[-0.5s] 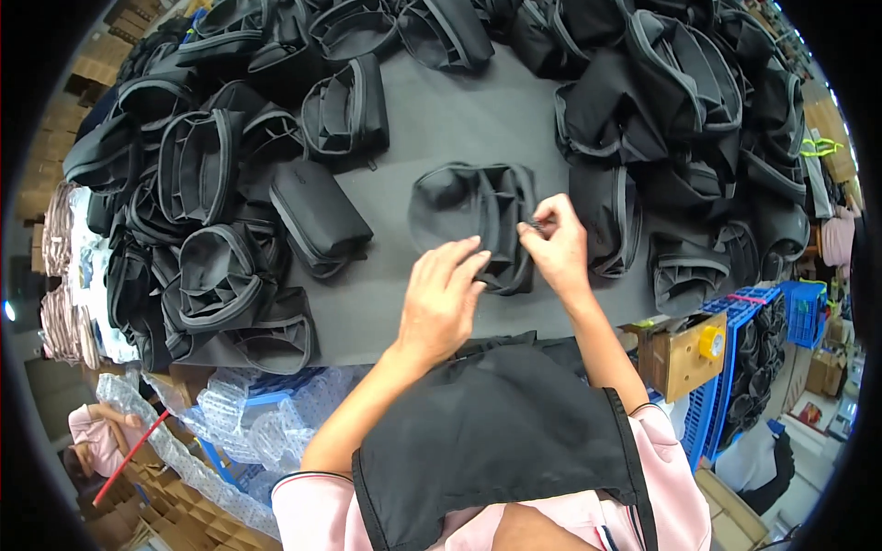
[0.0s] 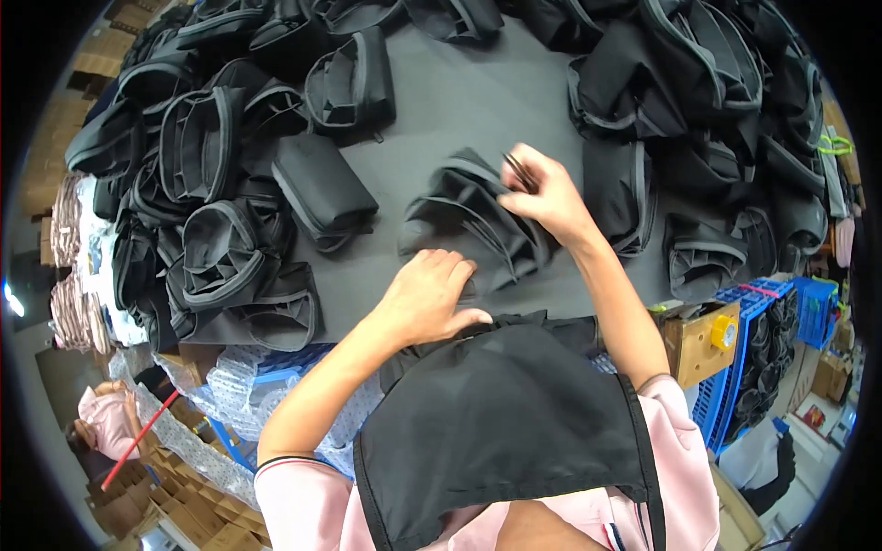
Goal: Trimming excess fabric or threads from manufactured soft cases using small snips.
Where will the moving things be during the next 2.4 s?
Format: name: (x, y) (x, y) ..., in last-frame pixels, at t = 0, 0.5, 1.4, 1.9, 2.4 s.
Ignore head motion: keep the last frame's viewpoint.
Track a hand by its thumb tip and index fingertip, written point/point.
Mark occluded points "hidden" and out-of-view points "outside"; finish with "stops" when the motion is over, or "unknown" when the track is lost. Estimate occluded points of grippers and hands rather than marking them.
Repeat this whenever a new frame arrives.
open black zippered soft case: (475, 225) (434, 216) (442, 223) (443, 223) (444, 214)
small black thread snips: (521, 174) (540, 244) (529, 256) (529, 255) (514, 273)
left hand: (485, 300)/(472, 269) (474, 233)/(470, 232) (489, 242)/(471, 243) (491, 242)/(471, 246) (496, 229)/(477, 237)
right hand: (497, 202)/(509, 185) (518, 243)/(521, 243) (526, 263)/(532, 249) (523, 263)/(530, 248) (511, 282)/(515, 262)

